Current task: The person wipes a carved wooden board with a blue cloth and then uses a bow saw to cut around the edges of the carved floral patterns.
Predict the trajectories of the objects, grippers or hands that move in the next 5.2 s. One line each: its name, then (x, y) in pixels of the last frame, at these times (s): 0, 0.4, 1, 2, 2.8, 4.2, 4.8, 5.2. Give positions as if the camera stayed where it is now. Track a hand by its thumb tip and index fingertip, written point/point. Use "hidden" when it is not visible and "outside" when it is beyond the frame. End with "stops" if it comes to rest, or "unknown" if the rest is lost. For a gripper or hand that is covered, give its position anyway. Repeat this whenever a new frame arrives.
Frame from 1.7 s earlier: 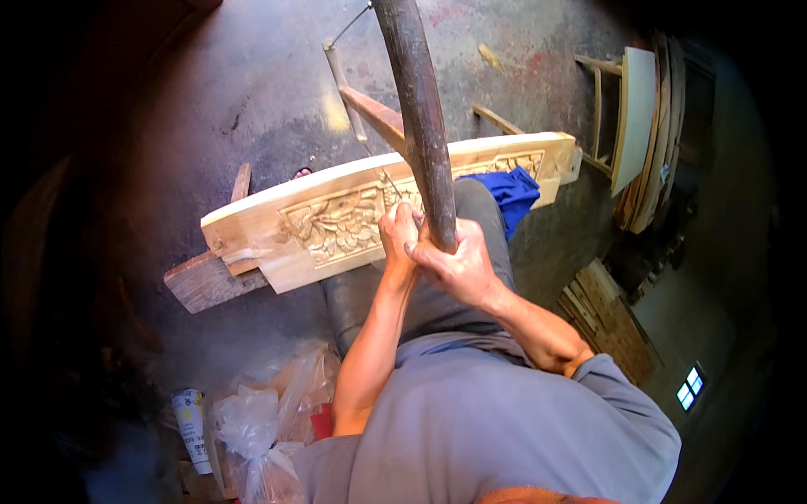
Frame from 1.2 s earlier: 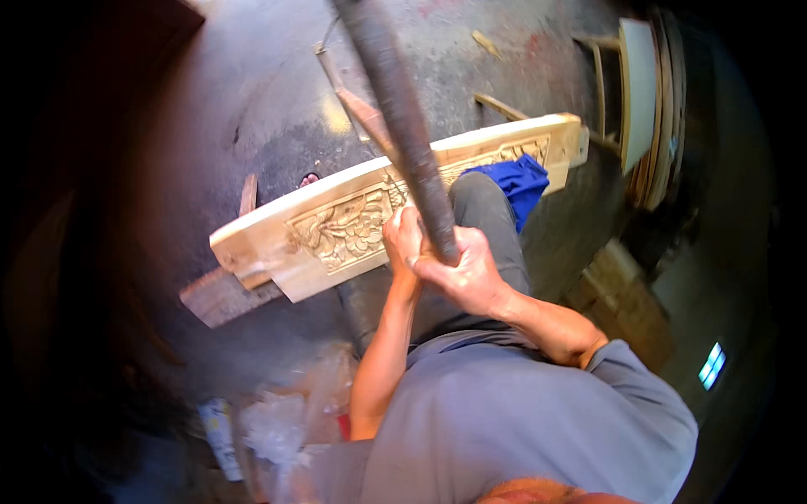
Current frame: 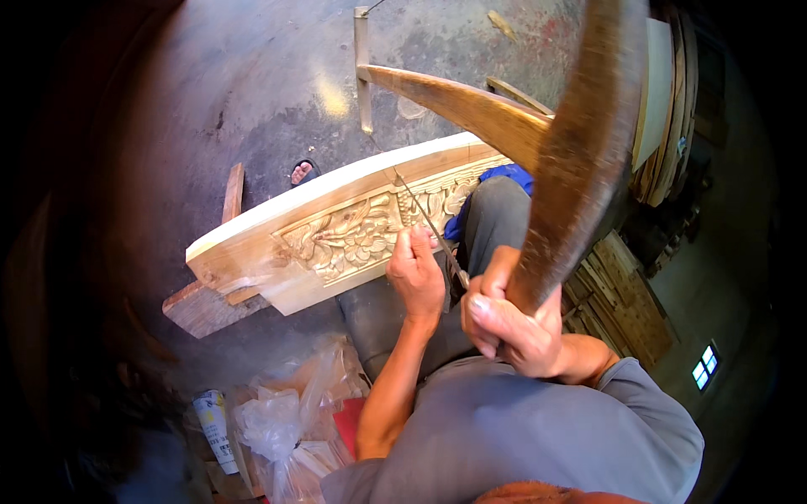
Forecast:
wooden bow saw: (485, 117) (497, 147) (434, 126) (405, 134) (461, 141) (470, 147) (446, 110) (485, 152)
left hand: (424, 229)/(427, 234) (440, 235)/(443, 261) (423, 220)/(429, 244) (430, 221)/(437, 243) (441, 234)/(450, 263) (446, 235)/(456, 255) (445, 217)/(450, 230) (464, 251)/(472, 272)
right hand: (473, 302)/(499, 304) (498, 356)/(525, 359) (453, 316)/(477, 326) (437, 322)/(467, 326) (480, 360)/(497, 356) (486, 346)/(513, 351) (477, 293)/(498, 305) (500, 365)/(525, 371)

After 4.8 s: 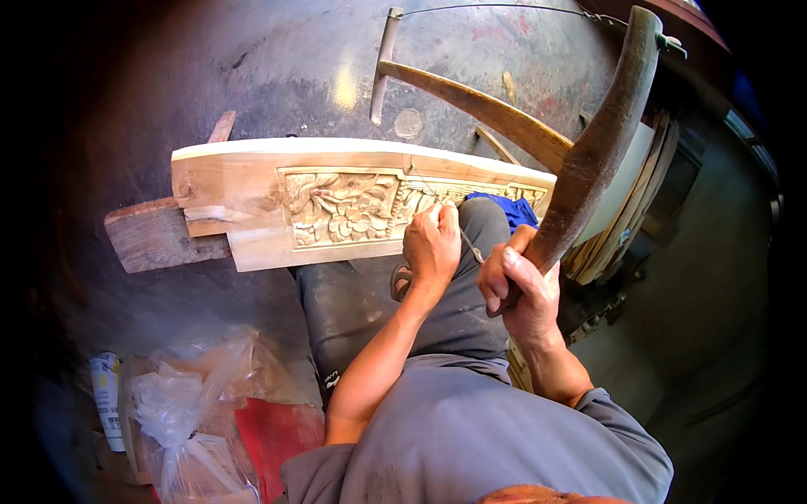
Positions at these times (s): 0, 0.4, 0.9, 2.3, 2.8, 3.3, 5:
wooden bow saw: (504, 118) (520, 158) (534, 166) (522, 150) (500, 134) (464, 115) (449, 106)
left hand: (450, 208)/(447, 222) (464, 238)/(461, 262) (454, 238)/(444, 261) (464, 236)/(464, 267) (453, 224)/(460, 248) (450, 216)/(447, 244) (427, 199)/(426, 223)
right hand: (511, 247)/(515, 268) (517, 317)/(529, 332) (532, 298)/(533, 321) (520, 309)/(532, 321) (506, 284)/(518, 300) (480, 262)/(495, 282) (463, 232)/(472, 249)

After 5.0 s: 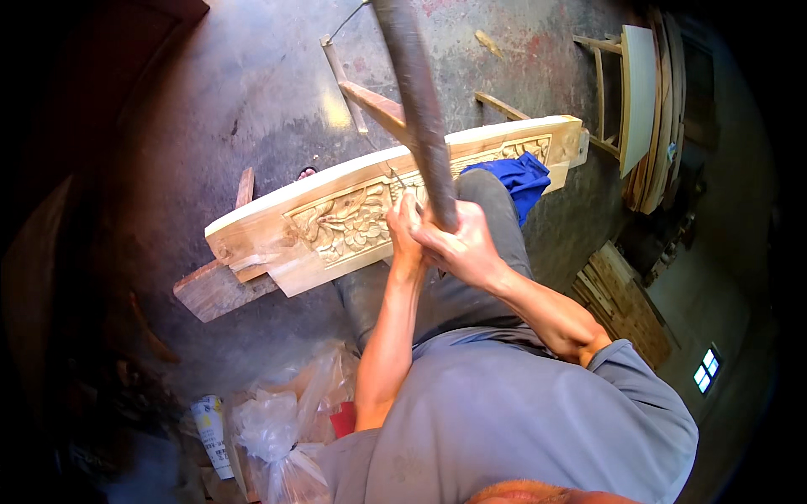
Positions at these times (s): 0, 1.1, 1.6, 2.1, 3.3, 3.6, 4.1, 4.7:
wooden bow saw: (387, 116) (421, 135) (442, 135) (355, 130) (477, 131) (469, 110) (461, 116) (483, 148)
left hand: (415, 195)/(421, 216) (439, 210)/(452, 230) (442, 220)/(444, 239) (408, 191)/(415, 209) (441, 220)/(439, 220) (431, 207)/(423, 180) (421, 205)/(431, 217) (445, 223)/(457, 254)
right hand: (412, 226)/(429, 236) (445, 269)/(469, 276) (454, 273)/(477, 287) (401, 239)/(404, 230) (472, 266)/(489, 278) (486, 260)/(502, 262) (481, 257)/(496, 264) (492, 319)/(513, 324)

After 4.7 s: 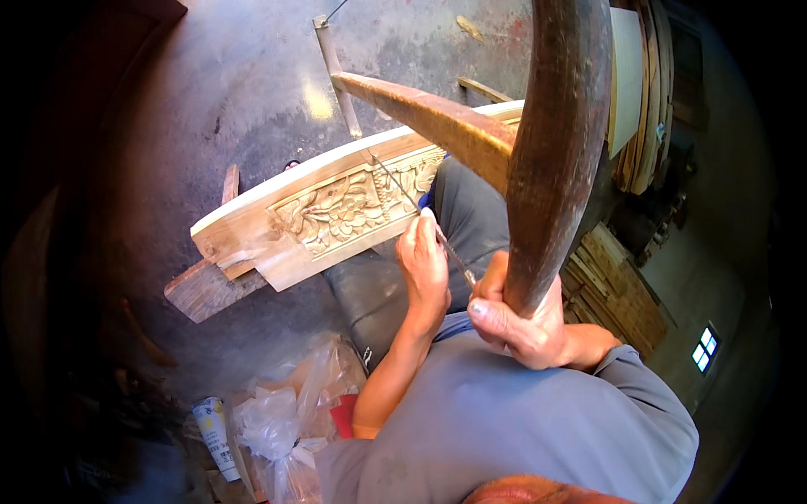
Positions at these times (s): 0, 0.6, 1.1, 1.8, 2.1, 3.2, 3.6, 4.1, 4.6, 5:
wooden bow saw: (454, 129) (405, 98) (402, 117) (413, 122) (370, 108) (403, 127) (375, 115) (390, 114) (401, 116) (369, 110)
left hand: (423, 208)/(437, 240) (398, 188)/(409, 209) (413, 206)/(431, 230) (417, 202)/(431, 222) (402, 186)/(412, 207) (418, 204)/(433, 225) (403, 192)/(422, 210) (414, 192)/(425, 207) (411, 192)/(422, 209) (399, 181)/(410, 197)
right hand: (472, 304)/(496, 307) (417, 226)/(438, 237) (431, 287)/(460, 290) (437, 273)/(462, 277) (403, 247)/(413, 242) (438, 274)/(464, 280) (411, 248)/(431, 249) (421, 246)/(444, 253) (426, 247)/(448, 255) (402, 224)/(422, 231)

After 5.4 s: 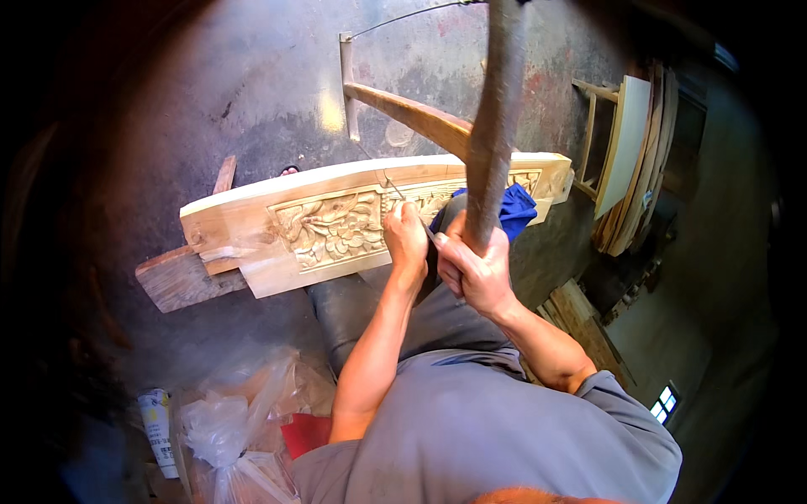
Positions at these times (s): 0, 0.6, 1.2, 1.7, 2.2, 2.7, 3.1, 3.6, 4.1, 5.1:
wooden bow saw: (431, 125) (414, 120) (471, 137) (448, 139) (415, 135) (426, 138) (472, 148) (446, 123) (410, 123) (402, 127)
left hand: (409, 207)/(419, 222) (426, 208)/(436, 230) (438, 239)/(441, 267) (443, 237)/(428, 256) (426, 229)/(426, 251) (427, 227)/(434, 246) (452, 243)/(455, 264) (447, 222)/(457, 237) (432, 214)/(435, 219) (423, 216)/(431, 231)
right hand: (441, 238)/(457, 252) (442, 233)/(460, 253) (478, 281)/(493, 302) (448, 266)/(461, 286) (435, 263)/(442, 271) (443, 261)/(456, 278) (484, 294)/(499, 310) (473, 260)/(490, 279) (435, 245)/(456, 264) (429, 241)/(447, 257)

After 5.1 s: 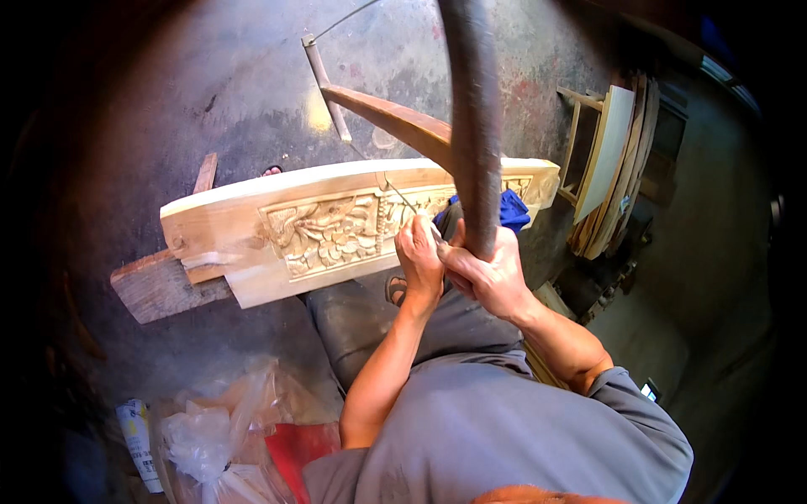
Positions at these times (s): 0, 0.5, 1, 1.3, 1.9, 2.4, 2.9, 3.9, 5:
wooden bow saw: (410, 127) (424, 141) (427, 127) (412, 129) (376, 137) (399, 137) (441, 129) (482, 161) (412, 147)
left hand: (424, 221)/(431, 237) (438, 235)/(439, 239) (307, 221)/(270, 210) (308, 219)/(271, 208) (311, 214)/(274, 202) (303, 217)/(267, 207) (465, 237)/(450, 221) (481, 275)/(472, 268) (413, 145)/(404, 133)
right hand: (445, 248)/(462, 266) (462, 272)/(478, 288) (448, 258)/(468, 271) (453, 241)/(468, 253) (441, 224)/(460, 242) (439, 243)/(462, 252) (462, 248)/(468, 268) (509, 336)/(525, 340) (503, 338)/(523, 344)

